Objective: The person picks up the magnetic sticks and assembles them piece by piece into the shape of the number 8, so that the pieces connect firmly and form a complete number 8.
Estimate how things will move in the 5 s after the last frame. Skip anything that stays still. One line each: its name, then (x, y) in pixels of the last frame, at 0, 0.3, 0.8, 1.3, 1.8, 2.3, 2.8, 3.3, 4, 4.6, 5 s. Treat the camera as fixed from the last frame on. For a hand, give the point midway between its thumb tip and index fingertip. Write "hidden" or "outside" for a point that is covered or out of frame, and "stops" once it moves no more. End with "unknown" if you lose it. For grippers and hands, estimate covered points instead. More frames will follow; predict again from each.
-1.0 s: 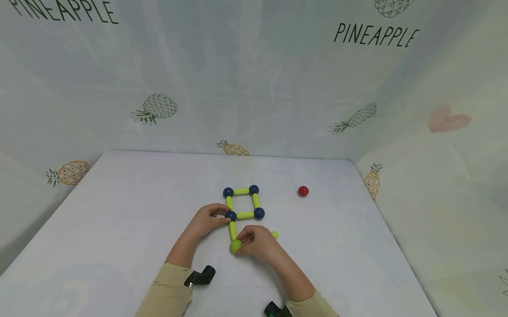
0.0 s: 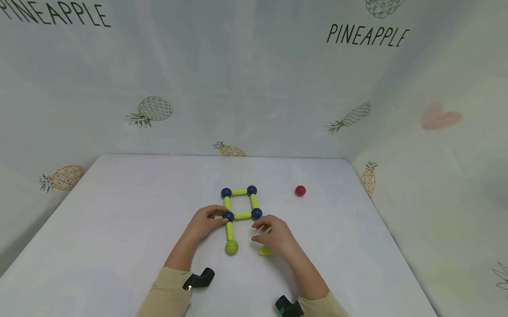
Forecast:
lime green magnetic stick: (270, 236) (270, 236) (270, 236) (268, 235) (267, 235) (263, 236) (256, 238) (248, 241) (243, 243) stops
right hand: (253, 236) (261, 235) (268, 238) (272, 239) (273, 239) (270, 240) (263, 242) (254, 245) (249, 247) stops

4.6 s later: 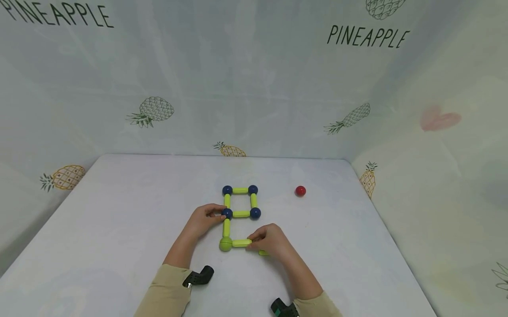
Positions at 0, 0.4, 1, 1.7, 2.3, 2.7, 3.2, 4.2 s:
right hand: (248, 248) (247, 249) (247, 249) (265, 227) (283, 210) (296, 201) (304, 195) (300, 193)

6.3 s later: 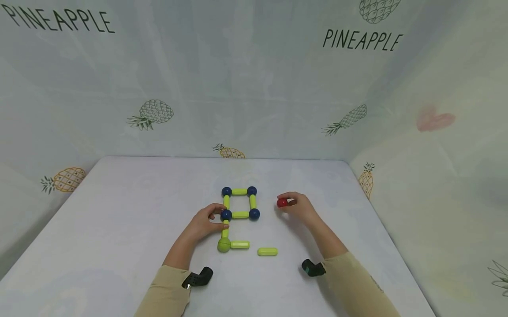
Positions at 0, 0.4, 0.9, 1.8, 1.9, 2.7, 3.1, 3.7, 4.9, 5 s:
red magnetic ball: (282, 203) (275, 210) (267, 220) (257, 235) (257, 236) stops
right hand: (281, 205) (274, 215) (265, 225) (255, 240) (254, 242) (253, 243) (253, 244) (260, 244) (265, 258) (265, 258)

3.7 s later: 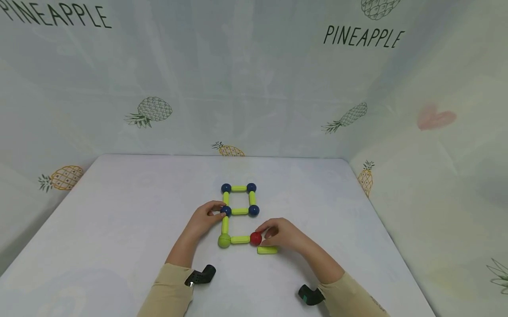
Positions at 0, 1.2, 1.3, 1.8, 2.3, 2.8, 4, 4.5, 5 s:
lime green magnetic stick: (268, 250) (267, 250) (267, 250) (267, 251) (269, 244) (265, 231) (257, 217) (256, 219) (255, 222)
left hand: (224, 211) (224, 222) (225, 224) (226, 235) (227, 242) stops
right hand: (259, 242) (265, 257) (265, 257) (265, 257) (266, 249) (263, 236) (256, 215) (256, 217) (255, 220)

